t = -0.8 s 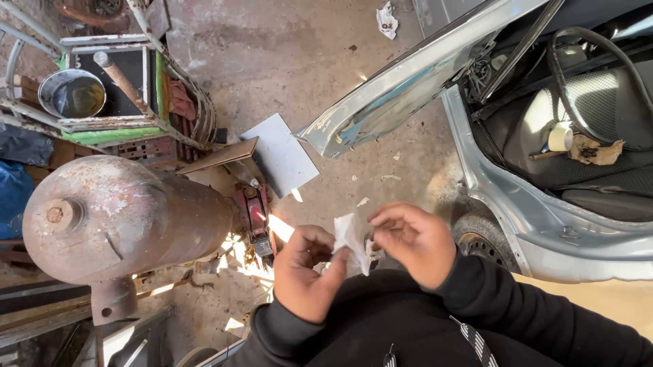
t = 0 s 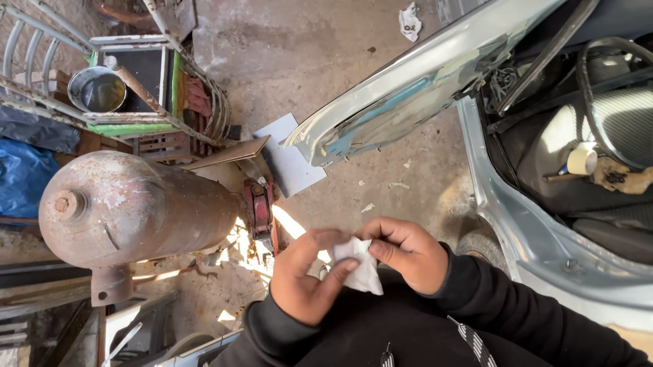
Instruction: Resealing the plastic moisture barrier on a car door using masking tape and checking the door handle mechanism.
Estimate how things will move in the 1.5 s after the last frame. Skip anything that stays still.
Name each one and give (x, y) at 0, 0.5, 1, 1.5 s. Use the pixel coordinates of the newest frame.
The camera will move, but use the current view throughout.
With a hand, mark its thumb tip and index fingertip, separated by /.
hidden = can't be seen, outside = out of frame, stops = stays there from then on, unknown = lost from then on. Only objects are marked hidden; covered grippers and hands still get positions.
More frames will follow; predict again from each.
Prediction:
crumpled white paper towel: (357, 264) (330, 257) (251, 268) (169, 240)
left hand: (359, 267)/(345, 241) (303, 260)/(308, 249) (250, 279)/(241, 265) (135, 250)/(141, 245)
right hand: (372, 249)/(361, 246) (355, 293)/(343, 233) (260, 263)/(259, 236) (180, 225)/(172, 223)

